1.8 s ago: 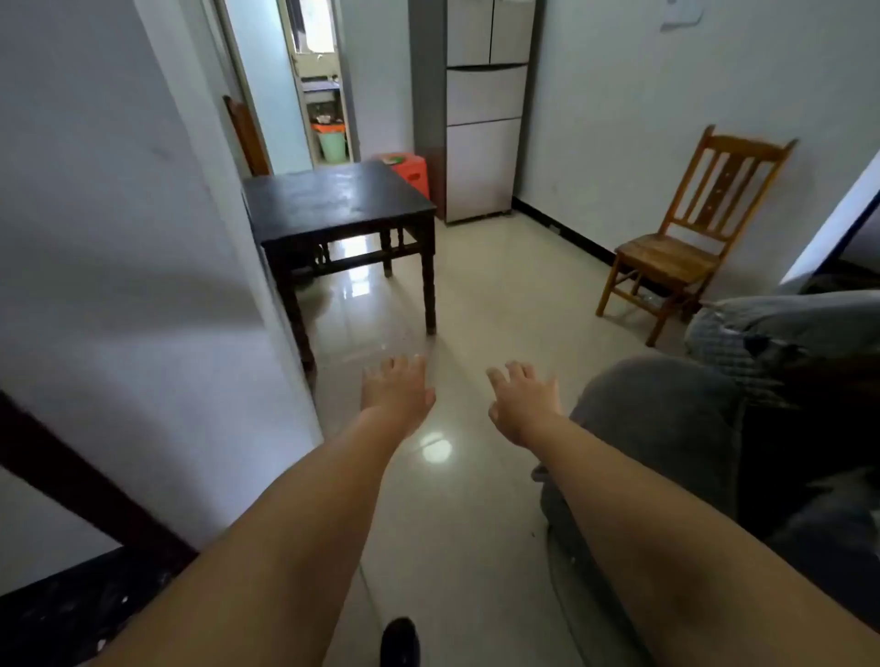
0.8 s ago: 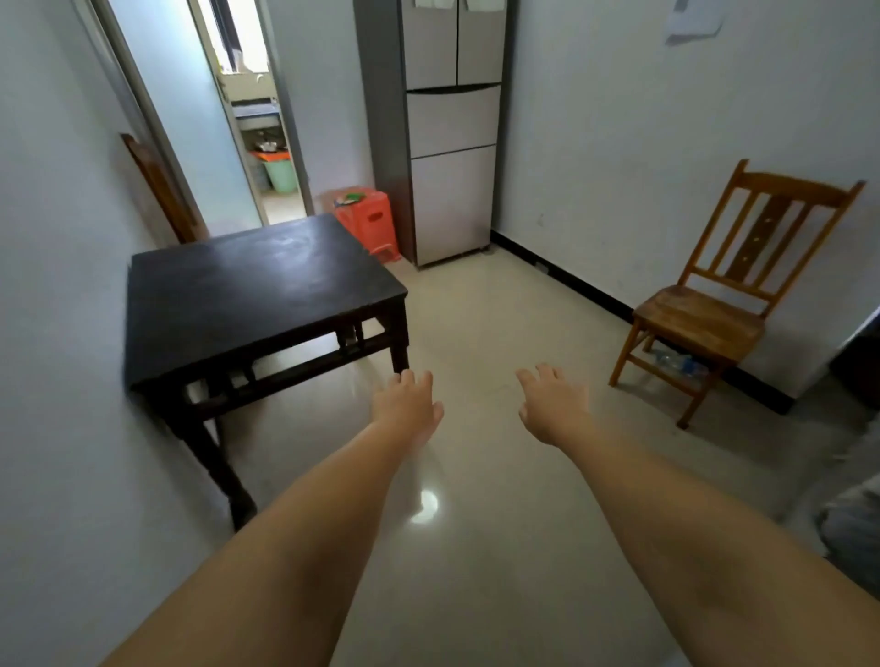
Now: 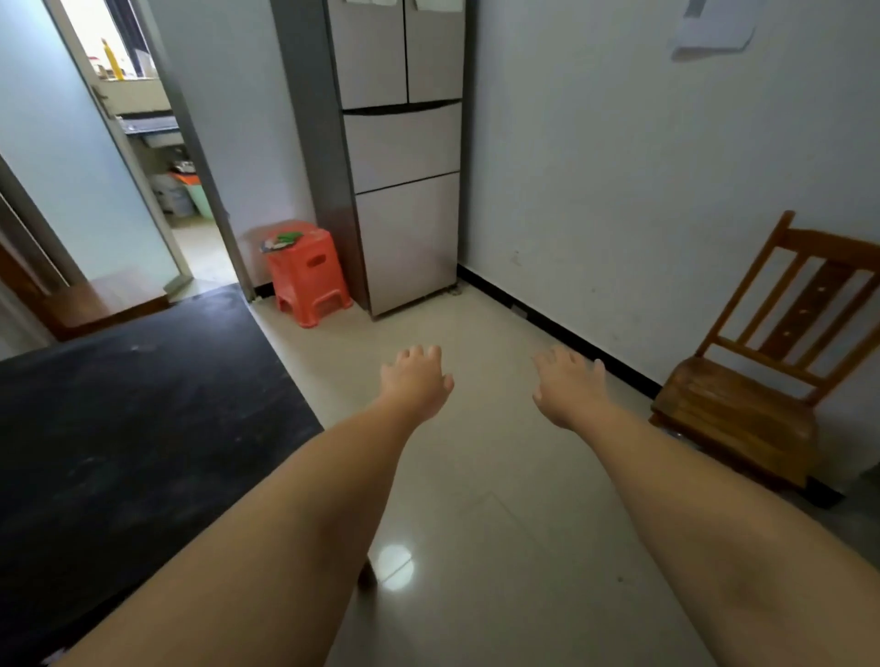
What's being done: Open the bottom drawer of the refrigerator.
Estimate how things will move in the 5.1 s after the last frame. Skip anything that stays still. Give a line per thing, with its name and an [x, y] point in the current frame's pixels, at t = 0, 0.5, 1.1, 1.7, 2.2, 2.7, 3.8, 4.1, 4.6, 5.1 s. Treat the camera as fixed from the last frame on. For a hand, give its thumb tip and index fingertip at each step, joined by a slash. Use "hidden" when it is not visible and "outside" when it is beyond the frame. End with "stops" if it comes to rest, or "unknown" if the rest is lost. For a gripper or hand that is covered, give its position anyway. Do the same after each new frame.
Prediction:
refrigerator compartment door: [404, 147] [404, 147] [404, 147] [404, 147] [404, 147] [404, 147] [441, 158] [460, 153] [502, 148] [505, 144]
left hand: [449, 371]/[433, 351] [439, 271]/[427, 265] [415, 209]/[405, 208] [422, 172]/[413, 170] [398, 155]/[388, 159] [370, 124]/[347, 134] [407, 106]/[410, 112] [455, 112]/[454, 111] [510, 109]/[511, 109] [522, 119]/[522, 109]
right hand: [537, 387]/[537, 357] [505, 273]/[502, 261] [459, 210]/[456, 201] [452, 170]/[451, 165] [428, 143]/[425, 139] [397, 123]/[395, 114] [443, 120]/[439, 121] [461, 115]/[461, 119] [517, 120]/[520, 113] [537, 119]/[538, 108]

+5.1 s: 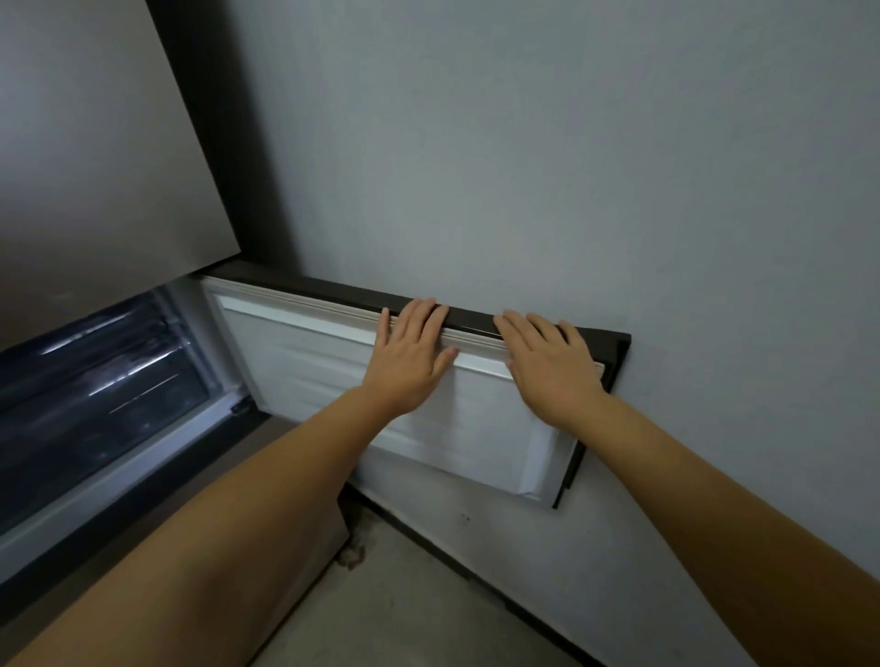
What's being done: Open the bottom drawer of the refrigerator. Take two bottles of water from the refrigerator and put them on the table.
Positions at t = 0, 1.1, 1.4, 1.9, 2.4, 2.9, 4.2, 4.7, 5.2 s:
refrigerator compartment door: [406, 392] [374, 335] stops
clear plastic refrigerator drawer: [96, 419] [96, 419] [96, 419] [54, 441] [74, 460] [107, 492] [97, 526] stops
water bottle with red and white label: hidden hidden hidden hidden [123, 452] [123, 452] [123, 452] [143, 467] [187, 454]
left hand: [452, 345]/[441, 302] outside/[4, 528] outside outside outside [37, 597]/[21, 565] [132, 494]/[155, 492] [74, 551]/[31, 509] [54, 570]/[35, 532]
right hand: [509, 357]/[501, 312] [121, 434]/[116, 438] [110, 398]/[113, 397] [113, 381]/[95, 379] [134, 414]/[114, 406] [197, 457]/[174, 453] [165, 465]/[164, 488] [163, 431]/[185, 445] [165, 442]/[235, 420]

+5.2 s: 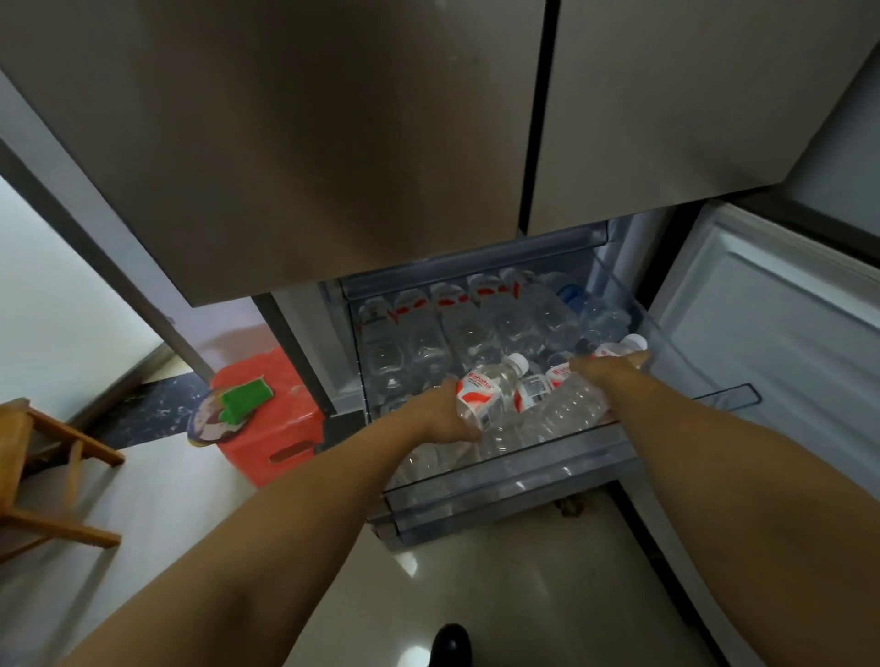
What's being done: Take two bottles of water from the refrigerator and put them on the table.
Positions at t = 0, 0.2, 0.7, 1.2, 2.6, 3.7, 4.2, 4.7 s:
water bottle with red and white label: [458, 417] [463, 400] [562, 349] [779, 543] hidden hidden hidden hidden
water bottle with red and white label: [584, 385] [584, 382] [730, 386] outside hidden hidden hidden hidden
left hand: [481, 435]/[461, 386] [489, 417]/[489, 398] [586, 329]/[590, 362] [777, 504]/[766, 522] unknown
right hand: [559, 358]/[611, 363] [582, 345]/[616, 355] [791, 329]/[716, 339] [878, 586]/outside unknown

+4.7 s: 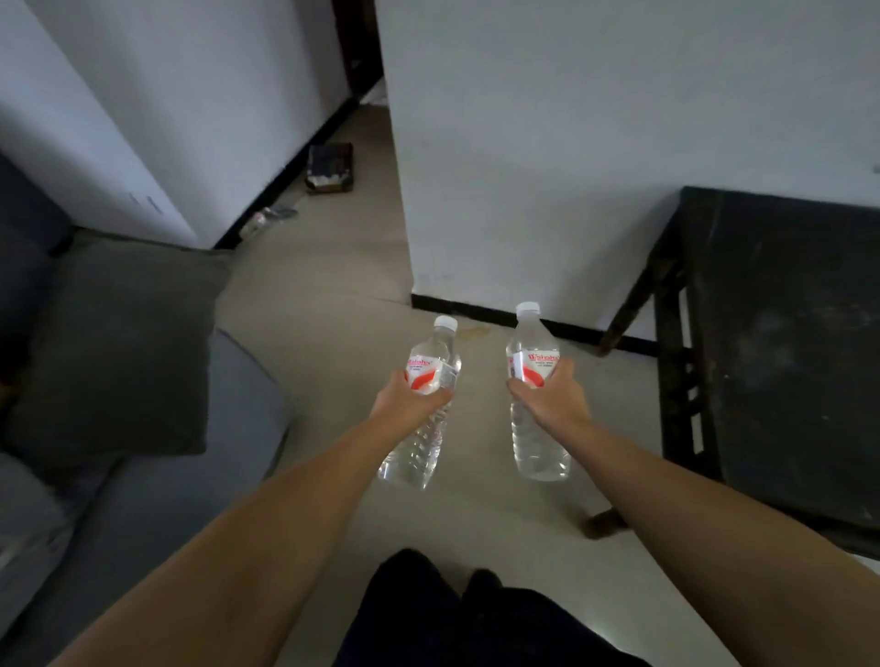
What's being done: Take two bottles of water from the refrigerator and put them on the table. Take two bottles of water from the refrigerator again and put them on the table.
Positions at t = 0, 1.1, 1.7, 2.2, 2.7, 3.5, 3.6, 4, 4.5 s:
water bottle with red and white label: [422, 403] [703, 208] outside outside outside outside outside outside hidden
water bottle with red and white label: [536, 395] [779, 248] outside outside outside outside outside outside hidden
left hand: [451, 388]/[418, 376] [730, 226]/[712, 217] outside outside outside outside outside [733, 178]/[722, 180] [566, 181]/[559, 183]
right hand: [512, 379]/[543, 367] [765, 235]/[813, 249] outside outside outside outside outside [796, 204]/[796, 211] [622, 196]/[625, 206]

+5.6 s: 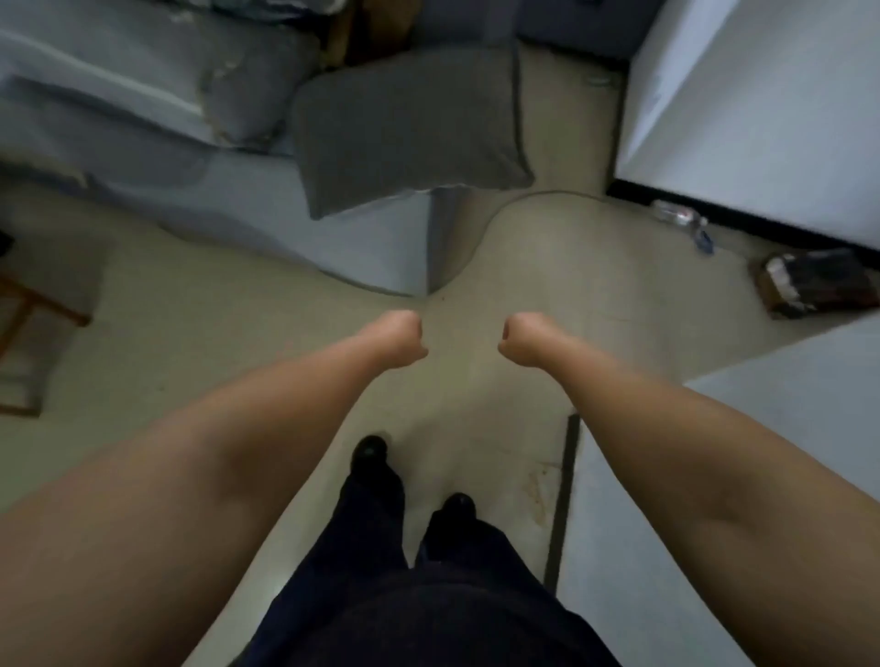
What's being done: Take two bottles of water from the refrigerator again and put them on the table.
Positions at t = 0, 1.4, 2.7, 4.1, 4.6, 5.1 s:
left hand: [423, 340]/[414, 336] outside outside unknown
right hand: [505, 339]/[510, 339] outside outside unknown

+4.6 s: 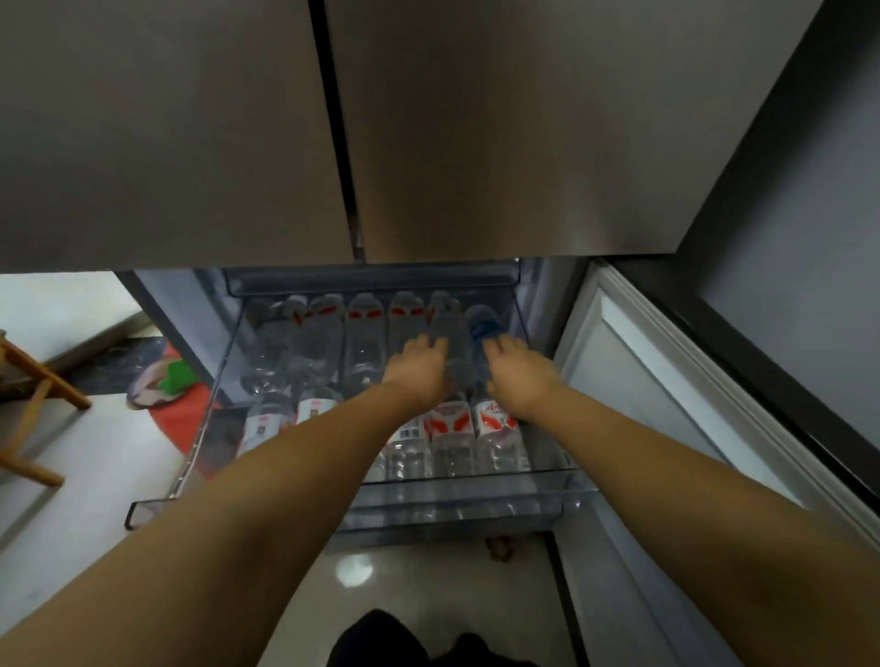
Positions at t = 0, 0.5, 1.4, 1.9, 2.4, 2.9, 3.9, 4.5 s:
water bottle with red and white label: [448, 334] [449, 351] [444, 389] [445, 387] [442, 381] [450, 397] outside hidden
water bottle with blue label: [487, 340] [490, 349] [496, 391] [500, 404] [493, 401] [530, 407] outside hidden
left hand: [454, 378]/[438, 345] [475, 382]/[472, 322] [436, 460]/[446, 378] [456, 381]/[437, 387] [464, 383]/[444, 384] [448, 376]/[464, 398] outside unknown
right hand: [494, 375]/[491, 341] [482, 379]/[489, 330] [453, 454]/[496, 376] [484, 395]/[526, 377] [462, 370]/[486, 382] [501, 354]/[496, 370] outside unknown

